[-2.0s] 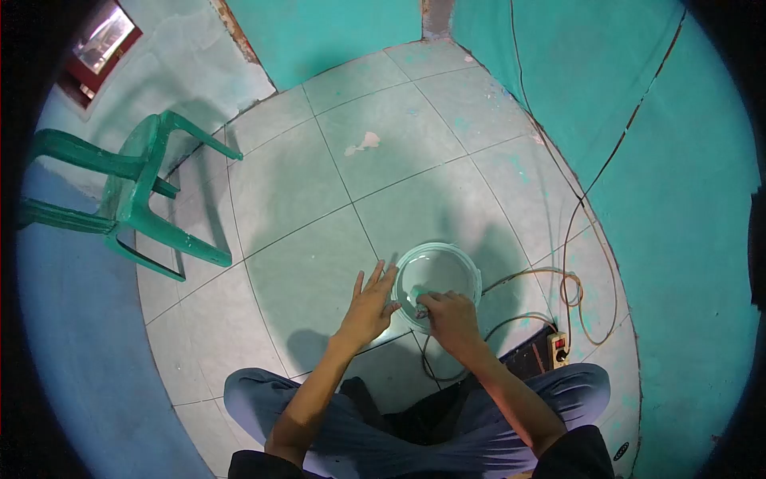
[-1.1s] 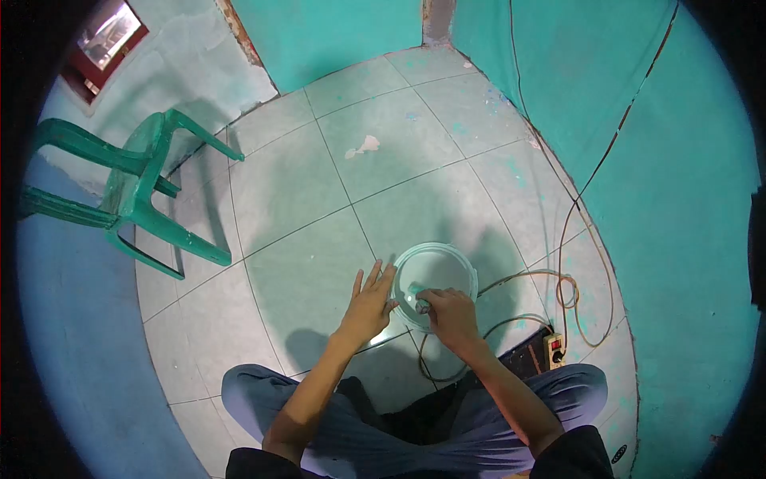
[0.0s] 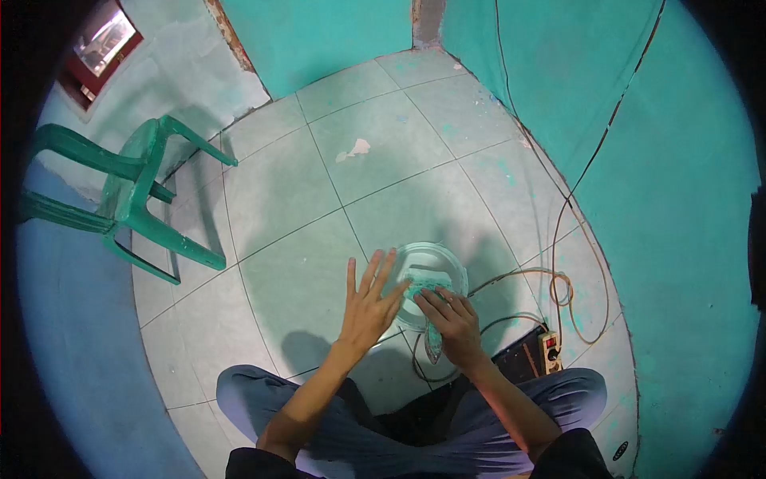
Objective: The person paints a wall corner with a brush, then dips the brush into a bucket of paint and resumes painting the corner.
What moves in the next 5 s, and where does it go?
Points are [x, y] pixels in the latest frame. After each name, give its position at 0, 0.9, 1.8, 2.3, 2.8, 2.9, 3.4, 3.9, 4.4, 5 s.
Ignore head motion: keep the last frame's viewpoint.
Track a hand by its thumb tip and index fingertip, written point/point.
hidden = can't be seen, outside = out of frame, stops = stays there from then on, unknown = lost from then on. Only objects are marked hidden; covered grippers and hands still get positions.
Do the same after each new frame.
paint brush coated in green paint: [430, 309] [413, 328] [415, 323] [414, 326] [418, 317] [413, 326] [414, 325] [420, 317] [420, 318] [414, 329]
left hand: [397, 298]/[409, 276] [386, 295]/[379, 266] stops
right hand: [430, 314]/[419, 294] [417, 332]/[407, 311] [416, 330]/[405, 305] [415, 331]/[404, 307] [416, 322]/[405, 299] [415, 328]/[405, 305] [416, 330]/[402, 307] [423, 321]/[412, 295] [420, 323]/[411, 297] [414, 330]/[403, 308]

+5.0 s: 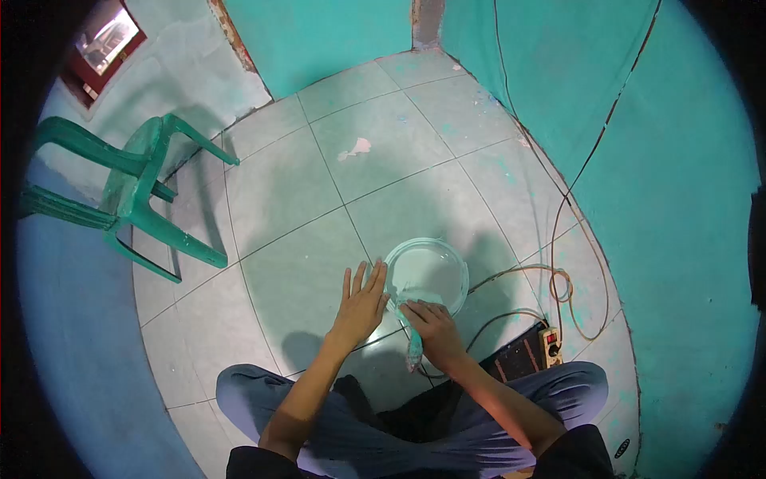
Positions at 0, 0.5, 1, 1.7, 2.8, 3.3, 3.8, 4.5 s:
paint brush coated in green paint: [415, 323] [413, 323] [412, 323] [413, 323] [430, 301] [501, 195] hidden hidden
right hand: [415, 324]/[405, 302] [414, 325]/[403, 301] [413, 326]/[403, 301] [415, 324]/[403, 302] [428, 302]/[413, 278] [481, 209]/[482, 188] unknown

